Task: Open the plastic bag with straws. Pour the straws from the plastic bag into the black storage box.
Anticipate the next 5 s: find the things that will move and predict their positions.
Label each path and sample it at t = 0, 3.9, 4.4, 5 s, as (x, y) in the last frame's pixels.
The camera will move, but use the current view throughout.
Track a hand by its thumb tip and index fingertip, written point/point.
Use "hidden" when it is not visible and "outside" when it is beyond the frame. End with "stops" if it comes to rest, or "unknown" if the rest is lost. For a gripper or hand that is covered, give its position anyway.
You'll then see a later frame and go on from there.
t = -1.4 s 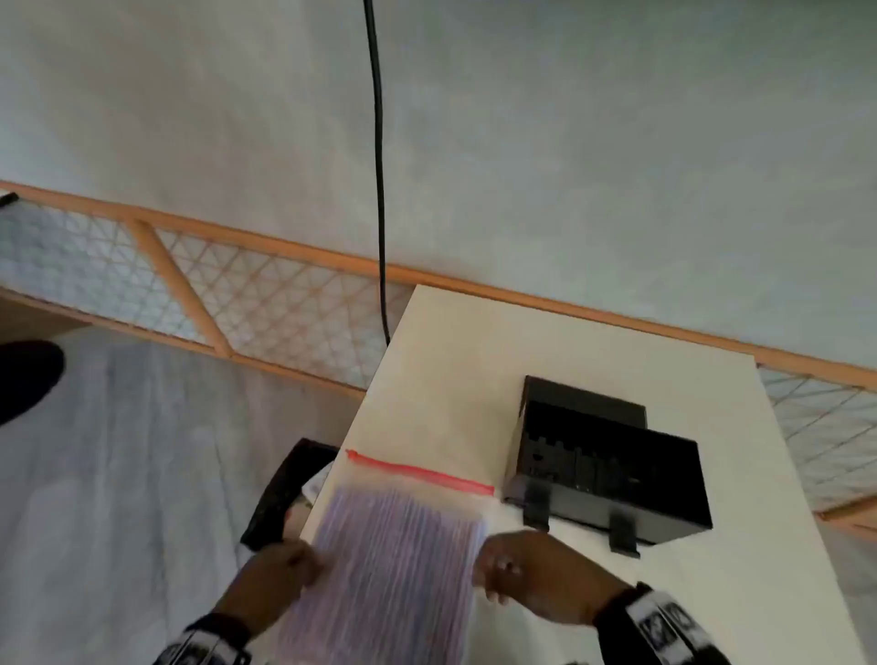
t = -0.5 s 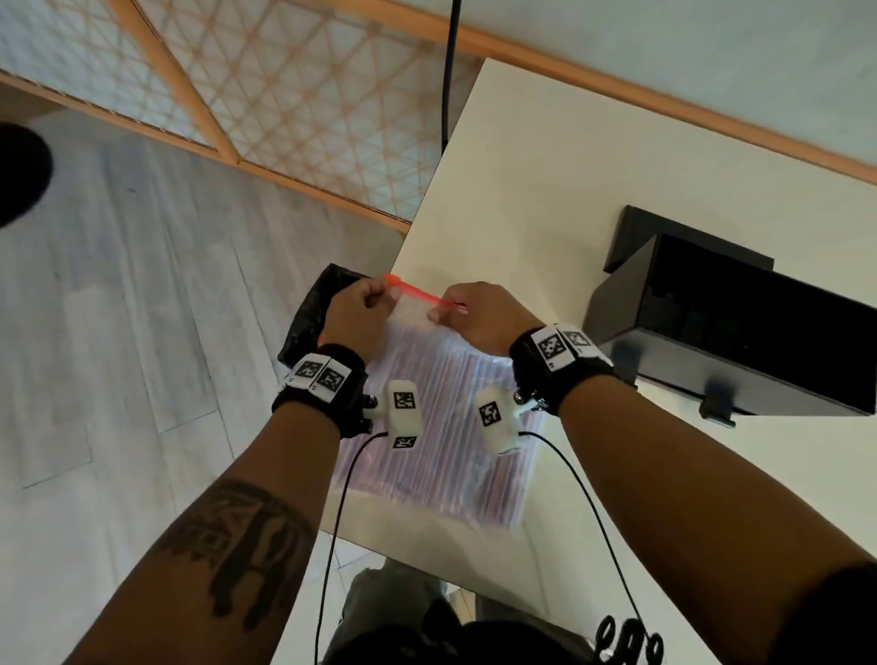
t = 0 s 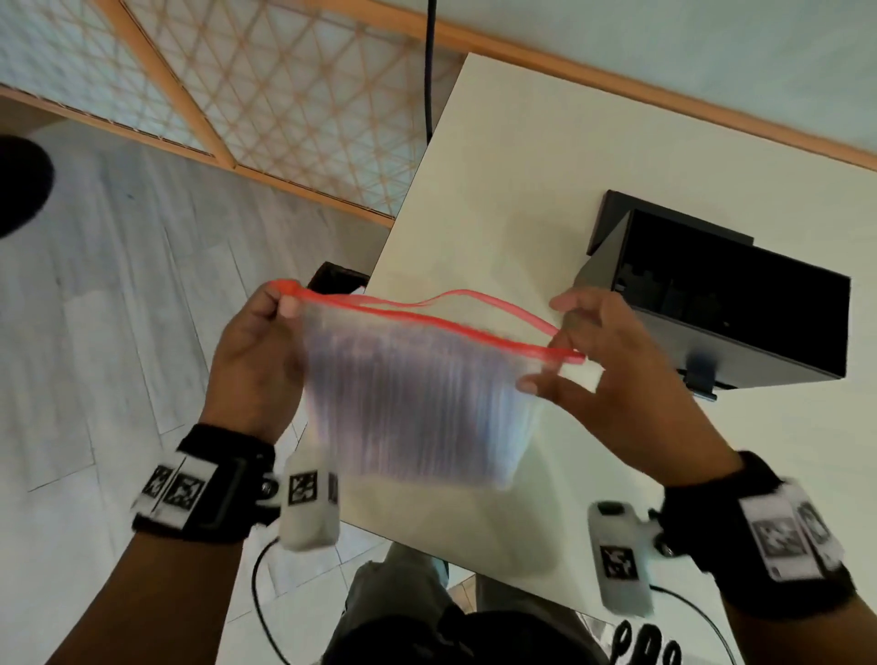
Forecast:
clear zip bag with red seal: (422, 388) hidden hidden (617, 314)
bundle of striped straws: (418, 409) hidden hidden (663, 280)

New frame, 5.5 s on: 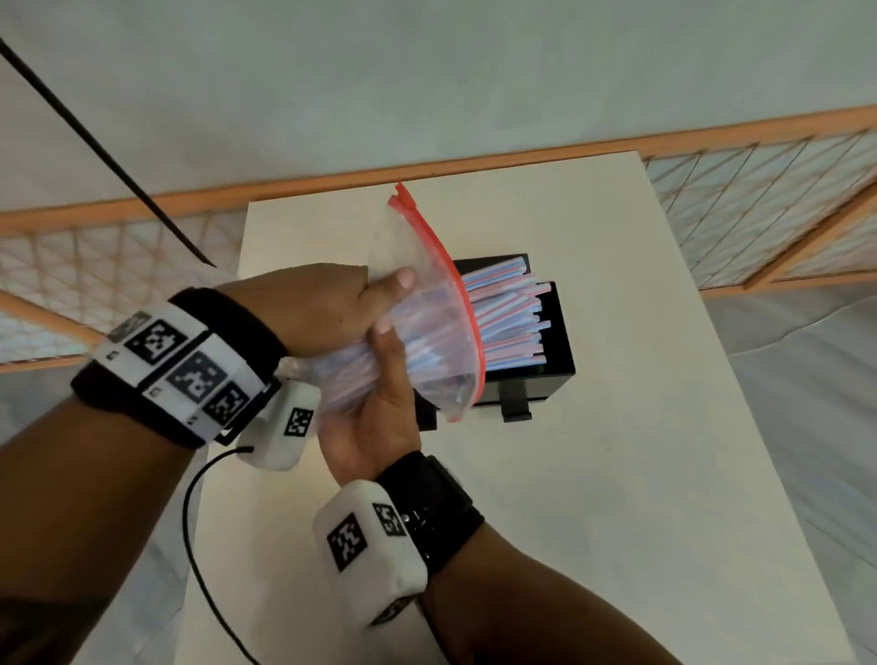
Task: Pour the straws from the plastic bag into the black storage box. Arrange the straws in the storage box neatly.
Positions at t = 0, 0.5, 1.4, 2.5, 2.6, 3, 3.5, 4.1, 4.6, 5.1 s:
clear zip bag with red seal: (404, 336) (473, 307) (507, 304) (427, 355) (413, 379) (227, 436) (175, 489) (235, 452) stops
bundle of striped straws: (438, 336) (447, 349) (445, 349) (457, 337) (452, 338) (444, 338) (444, 338) (444, 338) (444, 338) (436, 338)
left hand: (417, 270)/(376, 341) (458, 281)/(422, 310) (496, 273)/(415, 284) (428, 255)/(333, 270) (427, 260)/(325, 281) (226, 365)/(189, 334) (232, 463)/(218, 442) (285, 439)/(214, 445) (276, 348)/(290, 337) (356, 294)/(370, 281)
right hand: (364, 320)/(334, 301) (422, 319)/(388, 302) (466, 320)/(376, 293) (377, 337)/(236, 341) (361, 349)/(215, 360) (218, 434)/(179, 422) (270, 460)/(281, 442) (377, 487)/(403, 458) (429, 415)/(447, 280) (422, 409)/(436, 277)

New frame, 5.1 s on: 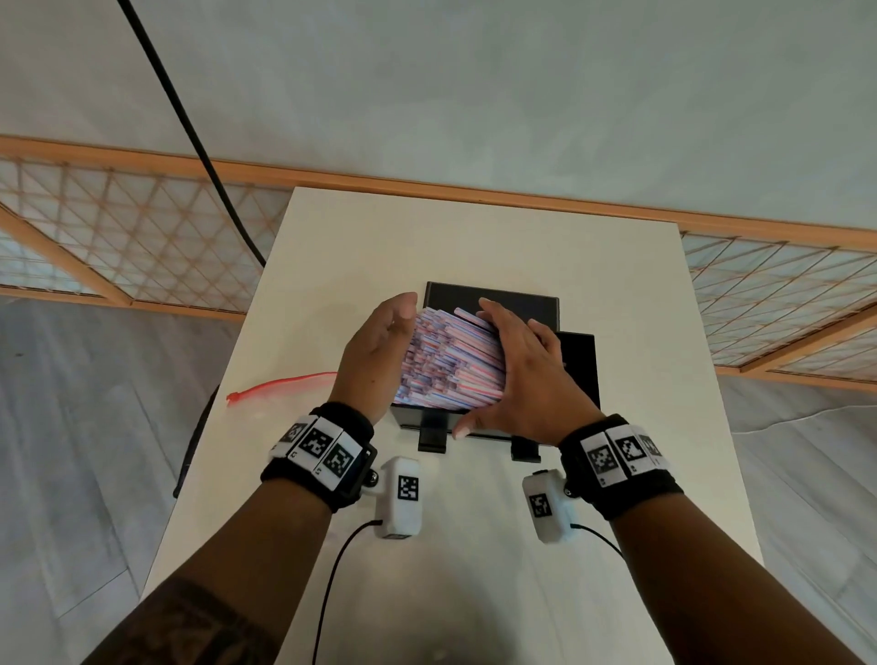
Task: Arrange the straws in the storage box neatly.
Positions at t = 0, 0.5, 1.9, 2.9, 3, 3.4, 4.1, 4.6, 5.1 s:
left hand: (408, 307)/(418, 296) (438, 318)/(444, 304) (422, 315)/(449, 305) (422, 332)/(435, 306) (417, 336)/(427, 307) (416, 351)/(422, 321) (425, 355)/(422, 315) (428, 352)/(429, 320) (444, 369)/(433, 323)
right hand: (451, 434)/(485, 306) (453, 434)/(482, 309) (460, 432)/(459, 334) (448, 429)/(469, 330) (448, 427)/(473, 328) (460, 429)/(483, 332) (447, 431)/(461, 338) (442, 433)/(460, 333) (462, 440)/(464, 351)

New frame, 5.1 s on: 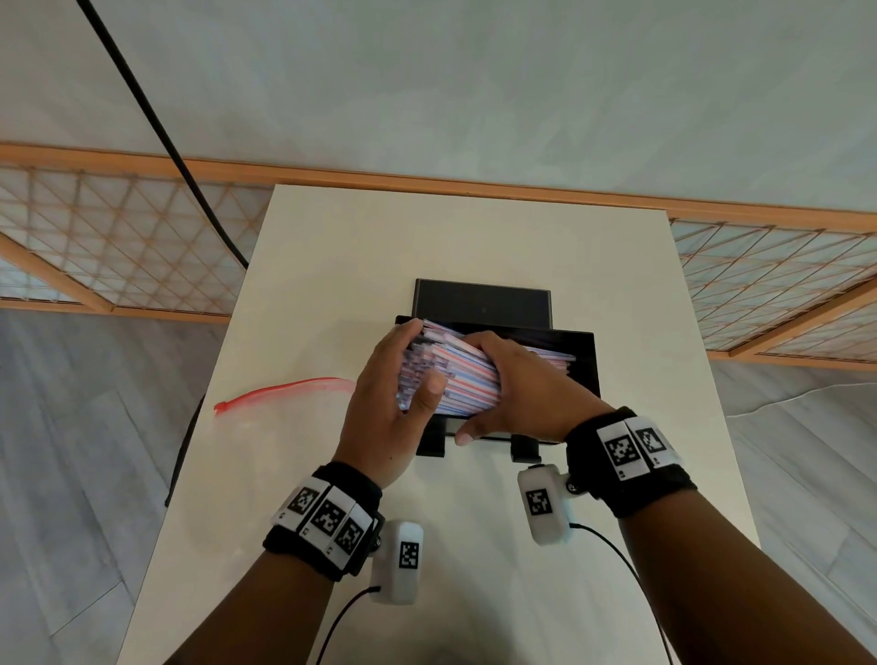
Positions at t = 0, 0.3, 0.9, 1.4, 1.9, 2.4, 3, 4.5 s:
left hand: (436, 373)/(423, 323) (448, 380)/(423, 321) (453, 388)/(417, 317) (457, 383)/(424, 318) (463, 390)/(410, 322) (464, 388)/(416, 323) (461, 390)/(406, 317) (464, 394)/(398, 324)
right hand: (457, 443)/(456, 351) (453, 444)/(443, 349) (450, 440)/(436, 350) (445, 437)/(433, 337) (448, 443)/(452, 345) (436, 427)/(441, 353) (444, 435)/(424, 353) (439, 431)/(425, 345)

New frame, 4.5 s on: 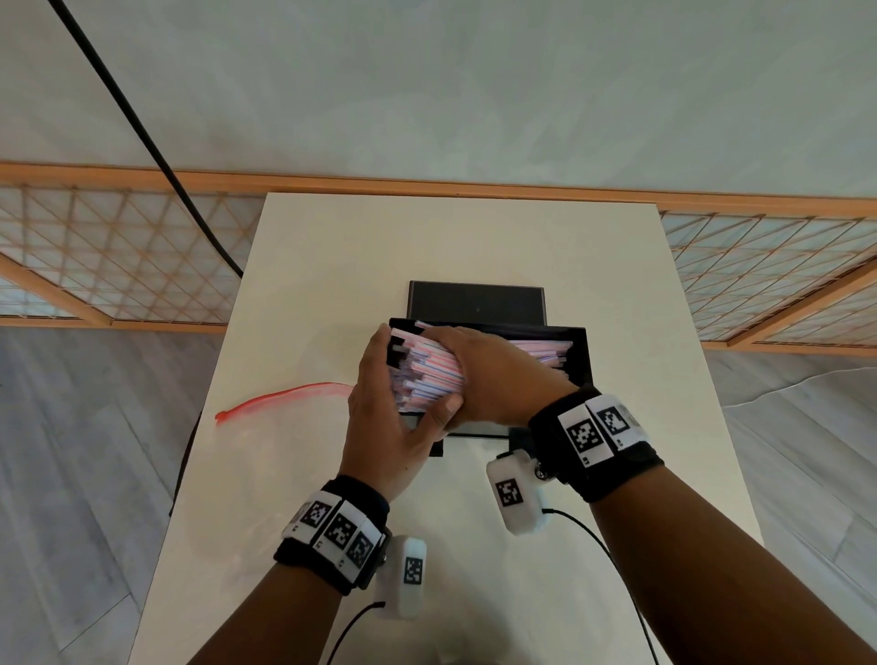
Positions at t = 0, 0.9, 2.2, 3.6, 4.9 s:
bundle of striped straws: (445, 369) (475, 362) (442, 371) (487, 365) (486, 362)
left hand: (458, 393)/(391, 326) (453, 386)/(406, 326) (447, 384)/(410, 329) (435, 376)/(399, 325) (398, 385)/(401, 328)
right hand: (435, 430)/(419, 346) (430, 430)/(432, 373) (432, 432)/(414, 384) (443, 431)/(440, 383) (441, 424)/(434, 373)

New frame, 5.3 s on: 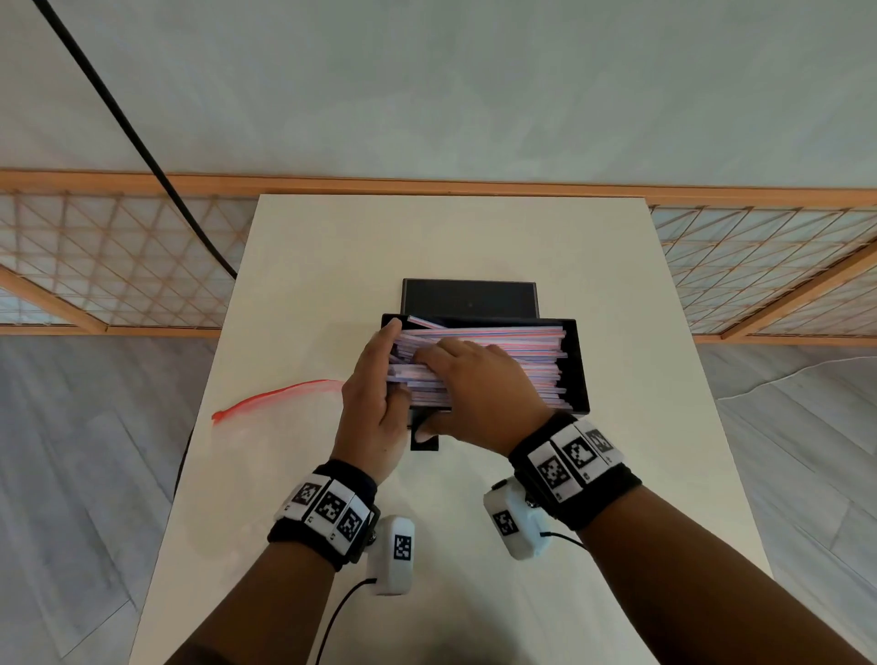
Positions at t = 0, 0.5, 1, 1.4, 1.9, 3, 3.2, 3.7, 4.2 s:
bundle of striped straws: (480, 357) (476, 364) (461, 364) (443, 369) (441, 368) (462, 368) stops
left hand: (393, 391)/(395, 326) (417, 361)/(396, 320) (411, 360)/(400, 322) (410, 360)/(405, 322) (409, 360)/(407, 322) (404, 375)/(404, 340) (414, 362)/(406, 330) (413, 342)/(420, 316) (409, 337)/(416, 319)
right hand: (415, 431)/(419, 363) (421, 431)/(439, 357) (411, 437)/(433, 379) (427, 425)/(434, 376) (428, 425)/(427, 372) (450, 376)/(452, 327) (486, 378)/(492, 339) (467, 374)/(488, 341) (469, 374)/(489, 344)

